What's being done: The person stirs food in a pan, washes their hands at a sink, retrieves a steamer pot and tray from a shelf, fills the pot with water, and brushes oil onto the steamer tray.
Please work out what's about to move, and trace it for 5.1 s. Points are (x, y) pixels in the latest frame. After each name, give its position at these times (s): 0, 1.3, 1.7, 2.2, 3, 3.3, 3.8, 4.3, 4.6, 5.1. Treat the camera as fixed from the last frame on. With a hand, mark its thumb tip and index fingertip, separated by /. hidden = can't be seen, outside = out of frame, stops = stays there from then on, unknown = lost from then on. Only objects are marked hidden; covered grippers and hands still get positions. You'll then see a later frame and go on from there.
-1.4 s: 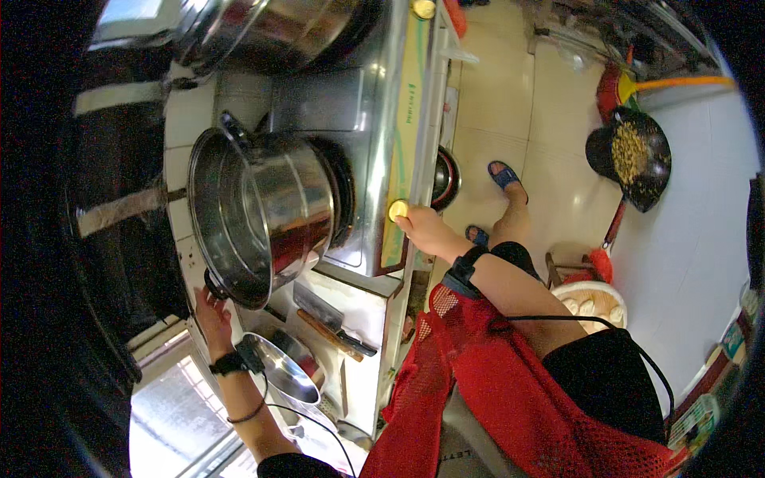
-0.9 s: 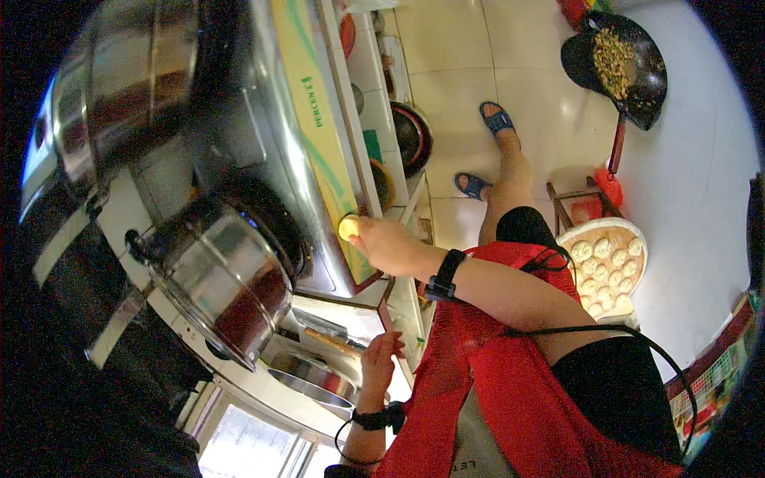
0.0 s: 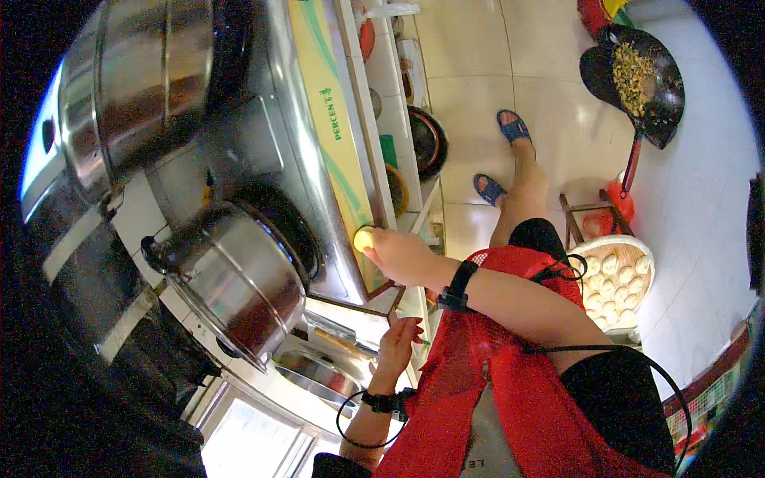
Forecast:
domed steel steamer lid: (317, 375) (317, 375) (322, 377) (321, 427) (212, 378) (200, 316) (206, 324) (194, 330) stops
perforated steel steamer tray: hidden (350, 412) (350, 412) (350, 412) (350, 412) (350, 412) (350, 412) (350, 412) (359, 387) (356, 395)
left hand: (411, 322)/(419, 322) (359, 384)/(368, 374) (359, 380)/(363, 371) (390, 436)/(384, 420) (206, 425)/(198, 406) (173, 341)/(162, 333) (178, 331)/(166, 321) (323, 411)/(322, 408) (382, 402)/(387, 399) (389, 402)/(390, 399)
right hand: (367, 251)/(380, 247) (376, 234)/(392, 233) (374, 316)/(393, 302) (342, 431)/(305, 403) (306, 401)/(308, 378) (313, 380)/(311, 371) (315, 361)/(314, 359) (349, 396)/(351, 394) (361, 399)/(363, 396) (356, 385)/(356, 378)

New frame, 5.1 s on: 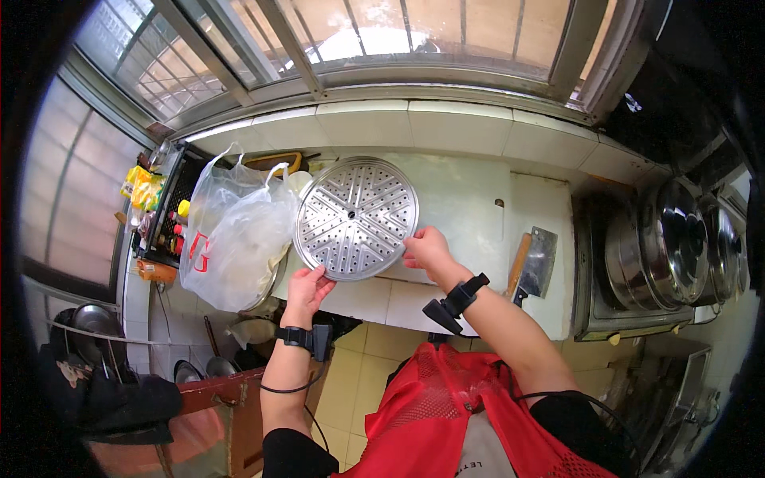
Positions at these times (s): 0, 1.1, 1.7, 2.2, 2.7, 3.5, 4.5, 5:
perforated steel steamer tray: (355, 217) (512, 313) (658, 406) (661, 411) (678, 416) hidden hidden hidden
perforated steel steamer tray: hidden hidden (666, 378) (680, 367) (687, 351) (678, 363) (679, 353) (681, 357)
left hand: (320, 265)/(321, 265) (428, 347)/(422, 311) (669, 372)/(666, 371) (685, 355)/(679, 360) (689, 330)/(686, 333) (678, 351)/(676, 352) (683, 335)/(681, 335) (685, 341)/(681, 342)
right hand: (403, 239)/(409, 239) (563, 365)/(549, 349) (660, 438)/(661, 430) (667, 441)/(664, 436) (683, 442)/(680, 437) (682, 382)/(682, 377) stops

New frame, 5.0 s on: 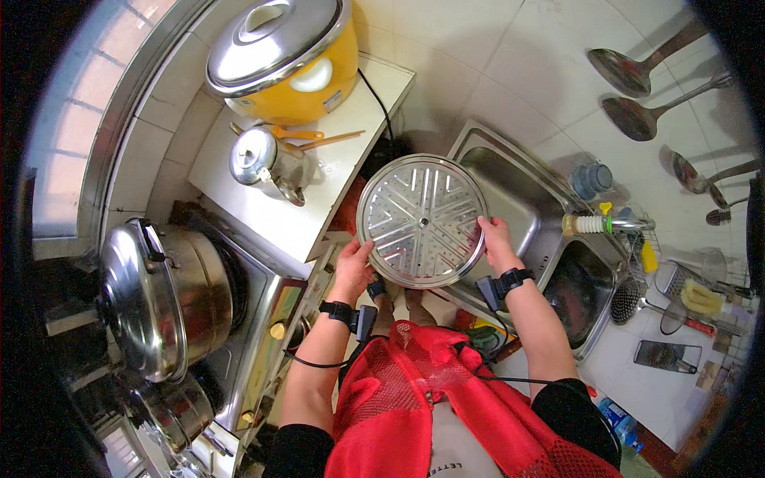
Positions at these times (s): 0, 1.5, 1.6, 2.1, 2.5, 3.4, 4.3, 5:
small steel oil pot lid: (252, 157) (249, 215) (254, 222) (273, 232) (278, 224) (281, 212) (272, 212) (260, 213)
yellow basting brush: (295, 134) (295, 134) (295, 134) (298, 135) (301, 136) (215, 149) (247, 146) (285, 129)
left hand: (369, 240)/(374, 239) (269, 224)/(251, 231) (271, 234)/(250, 241) (297, 241)/(289, 234) (298, 237)/(296, 231) (301, 225)/(298, 219) (301, 227)/(300, 222) (295, 224)/(289, 221)
right hand: (480, 217)/(483, 219) (335, 153)/(330, 149) (325, 143)/(324, 140) (321, 141)/(321, 137) (335, 149)/(337, 144) (243, 136)/(245, 133) (263, 135)/(275, 137) (315, 98)/(315, 113)

